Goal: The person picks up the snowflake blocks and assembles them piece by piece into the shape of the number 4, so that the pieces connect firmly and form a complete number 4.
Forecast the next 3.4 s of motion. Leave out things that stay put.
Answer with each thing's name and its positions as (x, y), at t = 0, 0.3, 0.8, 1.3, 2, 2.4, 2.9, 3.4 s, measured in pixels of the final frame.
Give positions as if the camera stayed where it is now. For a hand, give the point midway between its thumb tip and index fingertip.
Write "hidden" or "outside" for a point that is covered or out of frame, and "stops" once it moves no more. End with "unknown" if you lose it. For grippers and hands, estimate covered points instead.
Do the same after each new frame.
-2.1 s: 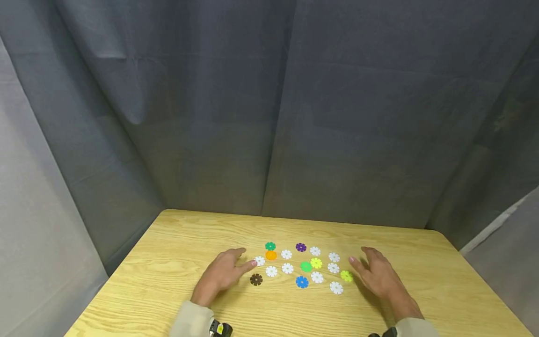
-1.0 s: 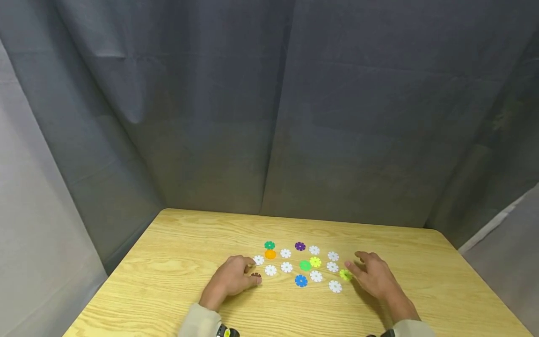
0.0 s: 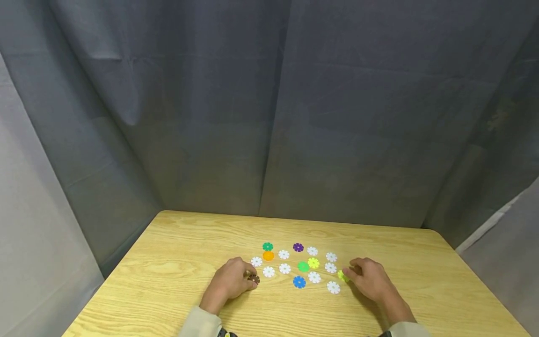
brown snowflake block: (253, 279) (254, 279) (253, 280) (254, 280) (255, 279) (257, 277) (263, 275) (267, 274)
yellow snowflake block: (342, 275) (341, 275) (342, 273) (343, 273) (344, 275) (346, 273) (342, 268) (335, 266)
left hand: (265, 278) (265, 280) (265, 279) (266, 279) (266, 279) (267, 277) (273, 277) (276, 275)

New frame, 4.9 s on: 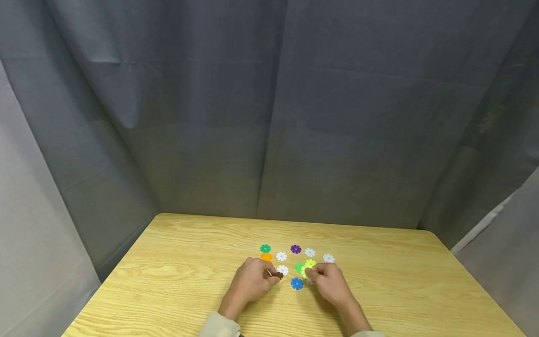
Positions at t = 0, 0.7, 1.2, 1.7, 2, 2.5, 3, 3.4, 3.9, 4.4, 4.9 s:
yellow snowflake block: (306, 271) (295, 272) (294, 273) (292, 274) (290, 275) (289, 275) (286, 273) (283, 271) (280, 271) stops
right hand: (315, 272) (307, 273) (305, 275) (302, 276) (299, 275) (297, 275) (300, 270) (304, 270) (304, 274) (304, 279) (304, 279)

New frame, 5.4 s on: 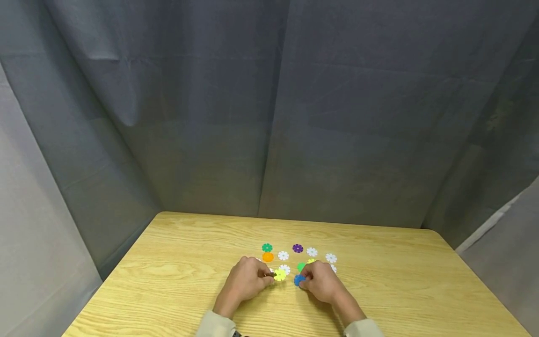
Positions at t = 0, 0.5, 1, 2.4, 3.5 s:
blue snowflake block: (299, 280) (298, 276) (294, 274) (291, 274) (290, 272)
right hand: (306, 280) (305, 276) (303, 273) (298, 273) (319, 269)

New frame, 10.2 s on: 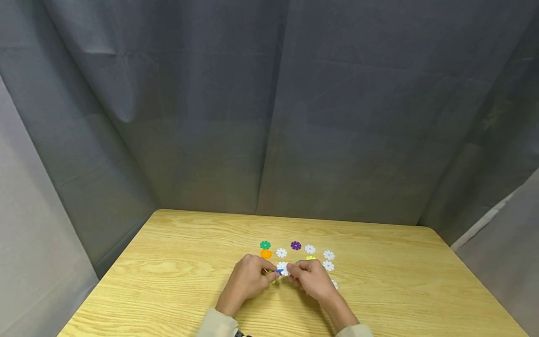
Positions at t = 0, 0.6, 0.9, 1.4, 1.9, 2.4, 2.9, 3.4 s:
white snowflake block: (335, 285) (335, 285) (335, 285) (335, 285) (330, 283) (330, 283) (326, 281) (318, 276)
right hand: (296, 268) (312, 263) (320, 265) (331, 272) (335, 282) (336, 282) (333, 280) (326, 276)

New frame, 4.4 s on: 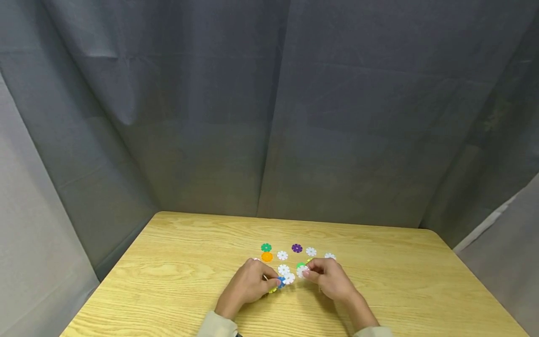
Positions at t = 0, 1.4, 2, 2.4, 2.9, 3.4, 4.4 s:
brown snowflake block: hidden hidden (264, 296) (258, 293) (256, 291) stops
yellow snowflake block: (273, 290) (272, 289) (271, 288) (265, 284) (261, 282) stops
blue snowflake block: (282, 281) (281, 280) (281, 279) (274, 275) (270, 272) stops
white snowflake block: (289, 278) (289, 278) (287, 273) (280, 270) (277, 267) stops
white snowflake block: (302, 271) (296, 272) (294, 268) (287, 263) (281, 260) stops
left hand: (288, 279) (289, 278) (288, 277) (281, 272) (277, 271) stops
right hand: (310, 270) (303, 271) (302, 268) (301, 267) (299, 265) (293, 265) (291, 268)

